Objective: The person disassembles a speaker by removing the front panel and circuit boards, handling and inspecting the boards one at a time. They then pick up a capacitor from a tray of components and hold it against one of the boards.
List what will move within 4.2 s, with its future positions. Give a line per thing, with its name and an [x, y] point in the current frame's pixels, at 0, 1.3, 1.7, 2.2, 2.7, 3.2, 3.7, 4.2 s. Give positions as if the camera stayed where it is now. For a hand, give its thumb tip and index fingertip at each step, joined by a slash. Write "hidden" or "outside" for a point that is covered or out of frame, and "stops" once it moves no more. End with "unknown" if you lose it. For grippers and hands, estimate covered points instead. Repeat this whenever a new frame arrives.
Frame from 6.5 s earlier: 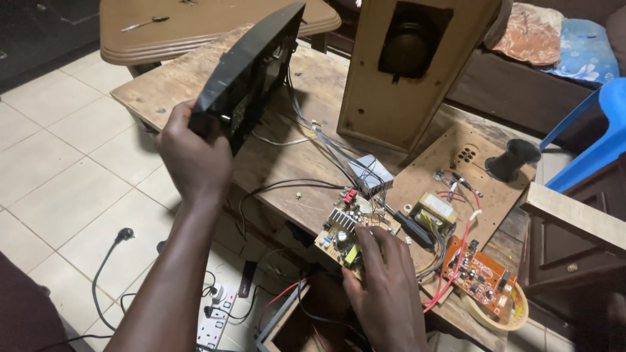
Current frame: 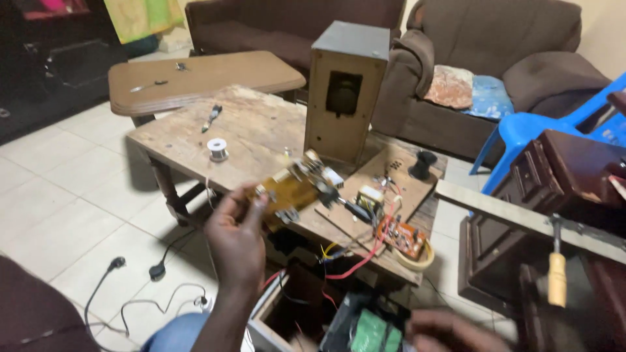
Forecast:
yellow circuit board with green underside: [291, 194] [390, 278] [371, 259] [382, 267] [382, 269] [393, 282] [409, 294] [412, 308]
left hand: [263, 202]/[260, 183] [374, 301]/[365, 262] [357, 286]/[349, 260] [370, 299]/[360, 264] [368, 294]/[351, 262] [357, 288]/[364, 280] [357, 289]/[370, 274] [355, 294]/[372, 272]
right hand: [416, 345]/[415, 325] [446, 306]/[421, 283] [416, 328]/[427, 299] [379, 333]/[383, 288] [439, 316]/[440, 311] [445, 311]/[442, 287] [438, 323]/[449, 296] [441, 326]/[452, 319]

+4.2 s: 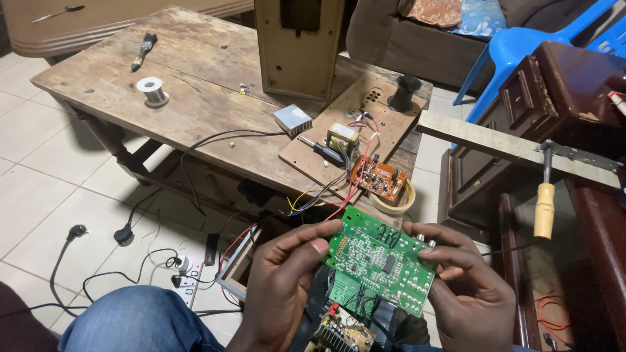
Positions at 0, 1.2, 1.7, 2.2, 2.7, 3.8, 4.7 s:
yellow circuit board with green underside: [381, 259] [390, 260] [387, 264] [388, 263] [390, 261] [378, 250] [360, 240]
left hand: [321, 250]/[340, 227] [342, 259]/[341, 233] [344, 255]/[337, 239] [333, 250]/[340, 237] [343, 256]/[343, 233] [328, 244]/[340, 219] [317, 231]/[337, 236]
right hand: [412, 275]/[423, 266] [425, 264]/[444, 236] [423, 267]/[441, 238] [425, 265]/[442, 237] [424, 265]/[443, 234] [421, 273]/[433, 233] [408, 276]/[412, 271]

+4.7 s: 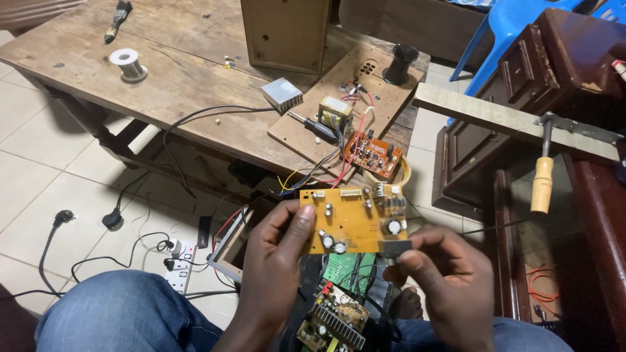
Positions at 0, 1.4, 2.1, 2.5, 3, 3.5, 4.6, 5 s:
yellow circuit board with green underside: [353, 221] [346, 224] [352, 212] [342, 208] [333, 220] [336, 226] [345, 228] [345, 229]
left hand: [308, 213]/[329, 218] [307, 214]/[336, 206] [319, 245]/[339, 212] [330, 242]/[341, 204] [338, 240]/[340, 215] [343, 244]/[345, 218] [350, 248]/[344, 224] [347, 248]/[340, 224]
right hand: [403, 257]/[407, 252] [404, 245]/[403, 222] [404, 250]/[407, 228] [383, 266]/[397, 243] [361, 284]/[383, 264] [375, 284]/[382, 264] [381, 261]/[386, 253] [380, 262]/[385, 256]

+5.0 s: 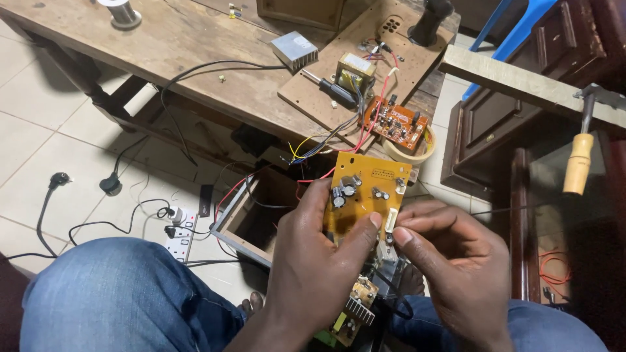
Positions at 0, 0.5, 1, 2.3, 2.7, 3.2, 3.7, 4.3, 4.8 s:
yellow circuit board with green underside: [366, 203] [370, 205] [370, 206] [375, 207] [375, 206] [377, 207] [377, 207] [374, 204] [356, 216]
left hand: [371, 224]/[363, 197] [370, 226]/[358, 202] [370, 229]/[358, 210] [374, 229]/[363, 211] [373, 231]/[363, 213] [376, 232]/[364, 214] [374, 231]/[364, 215] [374, 226]/[365, 207] [342, 200]/[349, 168]
right hand: [401, 241]/[407, 234] [397, 243]/[404, 238] [397, 245]/[402, 241] [401, 244]/[408, 242] [405, 243]/[410, 241] [405, 243]/[410, 242] [406, 239]/[409, 237] [404, 240]/[406, 236] [386, 254]/[400, 236]

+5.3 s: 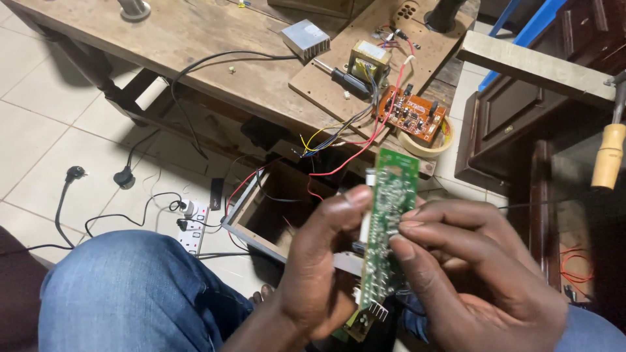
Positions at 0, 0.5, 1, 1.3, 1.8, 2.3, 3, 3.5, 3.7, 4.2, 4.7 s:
yellow circuit board with green underside: [385, 233] [396, 235] [398, 236] [398, 237] [398, 237] [401, 240] [402, 240] stops
left hand: [359, 196]/[414, 197] [369, 205]/[400, 216] [375, 205]/[407, 220] [373, 206]/[406, 221] [374, 206]/[408, 223] [377, 208]/[411, 222] [380, 211]/[423, 210] [382, 216]/[423, 199] [382, 215]/[423, 196] [382, 217]/[411, 192] [390, 217]/[431, 181]
right hand: [400, 253]/[412, 234] [395, 257]/[410, 241] [400, 255]/[415, 242] [400, 255]/[416, 241] [402, 252]/[417, 241] [404, 252]/[420, 241] [405, 248]/[419, 242] [407, 246]/[422, 243] [408, 247]/[421, 242] [411, 247]/[425, 241] [417, 248]/[429, 240]

